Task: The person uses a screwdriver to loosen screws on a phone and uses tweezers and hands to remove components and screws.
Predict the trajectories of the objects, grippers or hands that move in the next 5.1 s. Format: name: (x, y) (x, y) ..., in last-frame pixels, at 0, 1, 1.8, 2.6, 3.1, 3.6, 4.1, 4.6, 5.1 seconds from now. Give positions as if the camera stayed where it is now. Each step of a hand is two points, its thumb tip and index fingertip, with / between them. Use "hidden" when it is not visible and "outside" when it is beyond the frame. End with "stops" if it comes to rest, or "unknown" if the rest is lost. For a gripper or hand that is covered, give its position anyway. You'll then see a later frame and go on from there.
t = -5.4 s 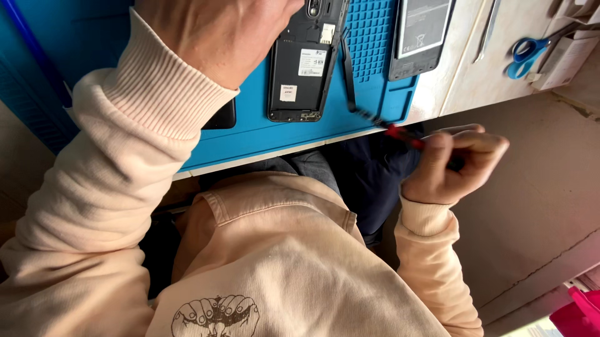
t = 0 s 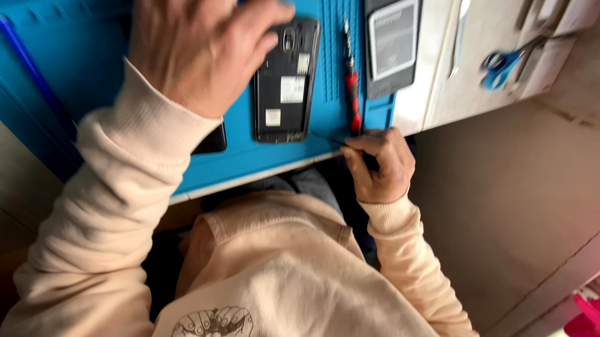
red and black screwdriver: (352, 82) (352, 82) (352, 82) (352, 82) (352, 85) (380, 123) (357, 103) (340, 114) (375, 146)
black tweezers: (339, 143) outside (389, 23) (330, 46) stops
opened phone without back cover: (285, 81) (285, 81) (285, 81) (285, 81) (285, 81) (285, 81) (285, 81) (285, 81) (288, 64)
right hand: (347, 142)/(352, 141) outside (374, 25)/(384, 25) (353, 129)/(373, 125) (342, 128)/(362, 134) (407, 152)/(423, 146) (371, 137)/(386, 139) (372, 130)/(392, 122) (406, 162)/(441, 167)

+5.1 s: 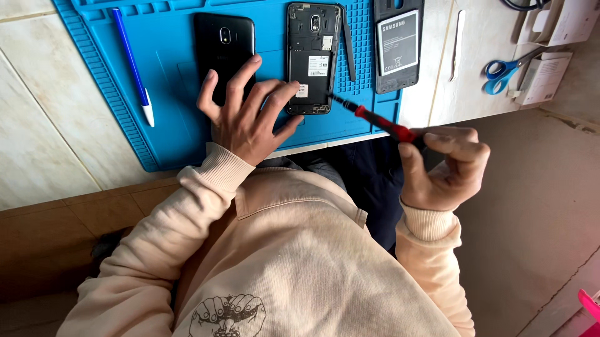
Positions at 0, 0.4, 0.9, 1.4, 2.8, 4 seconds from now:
red and black screwdriver: (377, 120) (362, 127) (380, 129) (382, 128) (377, 129) (353, 136)
left hand: (305, 108)/(295, 86) (301, 102)/(290, 109) (299, 104)/(300, 112) (293, 104)/(307, 109) (292, 101)/(303, 107) (287, 102)/(302, 109)
right hand: (404, 140)/(434, 145) (387, 142)/(421, 149) (404, 141)/(436, 153) (408, 140)/(438, 150) (389, 134)/(398, 132) (365, 145)/(363, 137)

